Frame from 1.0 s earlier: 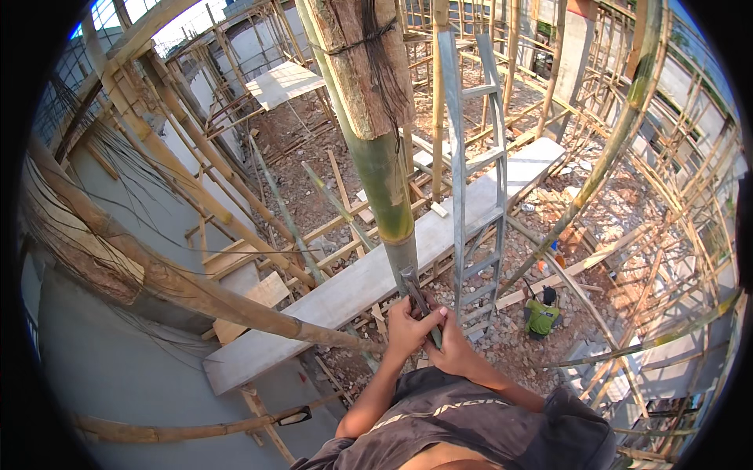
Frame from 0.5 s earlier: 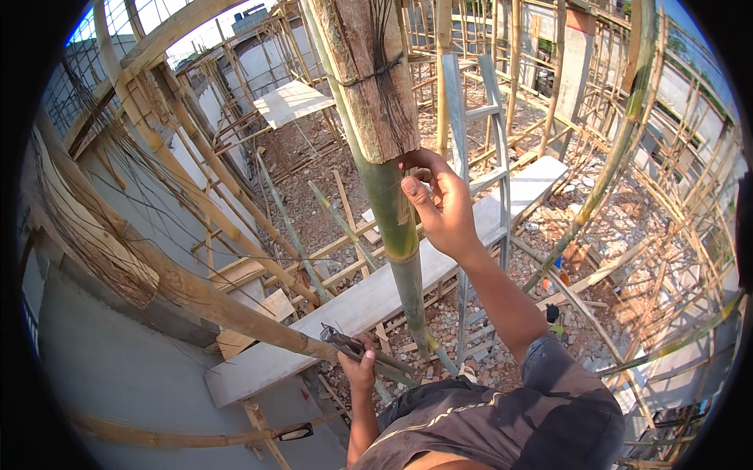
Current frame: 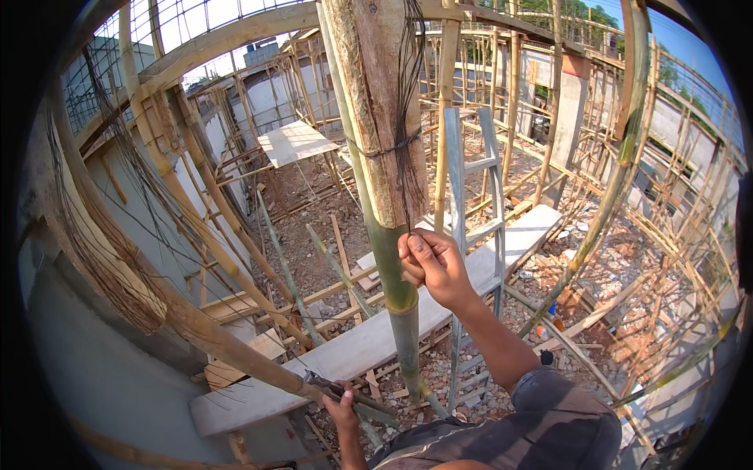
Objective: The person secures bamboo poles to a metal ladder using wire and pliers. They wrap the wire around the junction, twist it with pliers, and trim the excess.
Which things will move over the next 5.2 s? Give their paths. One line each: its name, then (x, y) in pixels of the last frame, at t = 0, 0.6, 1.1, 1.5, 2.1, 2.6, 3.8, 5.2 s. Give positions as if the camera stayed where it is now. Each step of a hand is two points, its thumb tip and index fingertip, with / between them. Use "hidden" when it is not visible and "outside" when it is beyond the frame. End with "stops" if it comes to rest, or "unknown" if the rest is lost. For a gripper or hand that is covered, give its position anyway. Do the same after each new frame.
metal pliers with long handles: (339, 395) (335, 402) (327, 417) (319, 417) (323, 428) (333, 427) (322, 428) (328, 425)
bundle of thin black tie wire: (402, 135) (396, 131) (383, 131) (322, 119) (320, 113) (322, 111) (322, 111) (387, 127)
left hand: (346, 390)/(343, 386) (346, 400)/(338, 394) (326, 412)/(324, 408) (316, 412)/(320, 413) (324, 422)/(325, 423) (331, 420)/(331, 420) (317, 420)/(318, 421) (329, 415)/(327, 419)
right hand: (411, 240)/(401, 262) (411, 212)/(413, 206) (420, 196)/(423, 180) (400, 196)/(416, 175) (390, 226)/(393, 185) (366, 211)/(377, 170) (377, 161)/(369, 171) (427, 174)/(398, 171)

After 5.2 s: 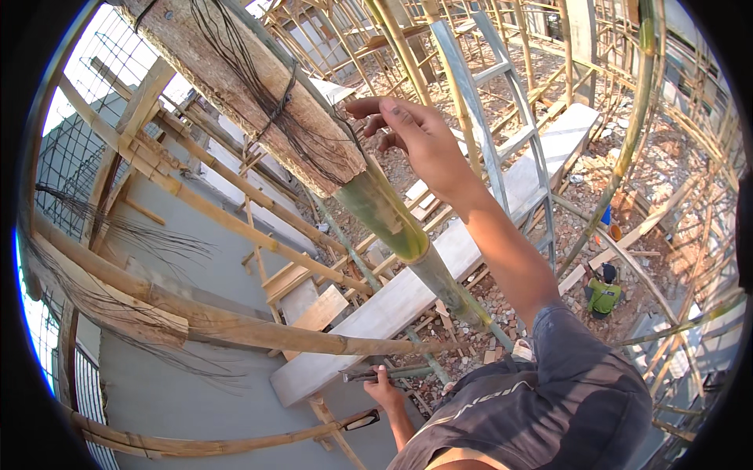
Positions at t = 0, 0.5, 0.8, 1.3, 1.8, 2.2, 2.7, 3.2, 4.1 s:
metal pliers with long handles: (379, 375) (394, 350) (422, 347) (409, 351) (395, 348) (397, 354) (392, 367) (383, 373) (390, 375)
bundle of thin black tie wire: (265, 100) (265, 100) (265, 100) (334, 40) (321, 55) (289, 76) (310, 61) (313, 56) (319, 65)
left hand: (379, 365)/(378, 370) (409, 344)/(400, 348) (442, 340)/(429, 346) (427, 346)/(414, 351) (414, 345)/(403, 347) (416, 348)/(405, 351) (400, 359)/(390, 361) (393, 365)/(384, 369) (396, 367)/(389, 370)
right hand: (376, 106)/(348, 112) (424, 279)/(419, 272) (396, 144)/(387, 123) unknown

